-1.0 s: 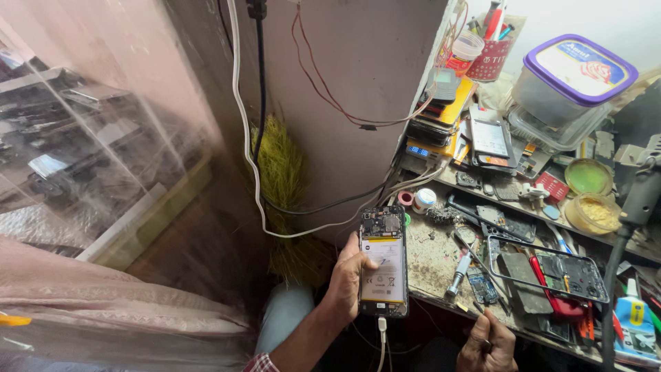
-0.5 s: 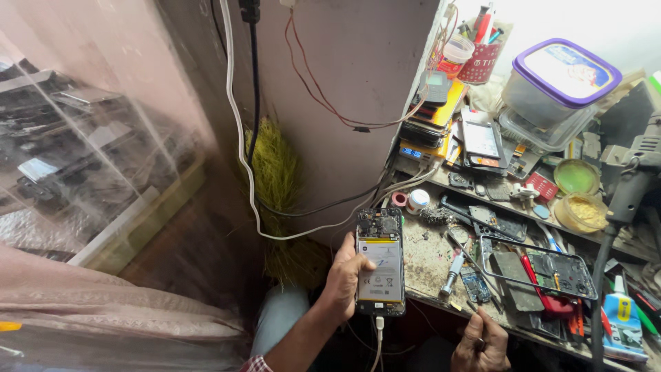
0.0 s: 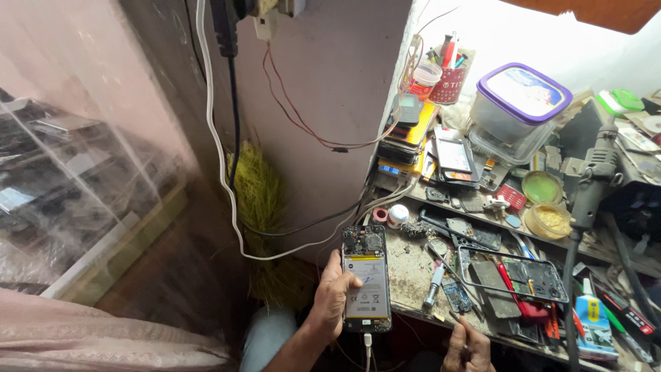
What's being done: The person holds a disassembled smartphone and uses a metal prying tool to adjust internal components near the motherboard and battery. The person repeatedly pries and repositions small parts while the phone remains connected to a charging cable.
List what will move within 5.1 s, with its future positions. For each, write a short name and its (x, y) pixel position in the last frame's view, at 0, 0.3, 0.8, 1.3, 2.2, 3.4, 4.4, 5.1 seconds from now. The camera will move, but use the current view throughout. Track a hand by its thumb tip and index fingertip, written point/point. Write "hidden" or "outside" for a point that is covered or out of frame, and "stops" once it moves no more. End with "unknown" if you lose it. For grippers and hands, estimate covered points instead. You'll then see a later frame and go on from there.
metal prying tool: (456, 318) (402, 308) (403, 307) (403, 312) (401, 311) (416, 318) (416, 318) (425, 325)
right hand: (459, 327)/(464, 322) (433, 335)/(426, 318) (417, 321)/(420, 307) (413, 320)/(417, 305) (425, 320)/(421, 304) (389, 313)/(384, 308) (388, 310)/(381, 306) (404, 313)/(401, 306)

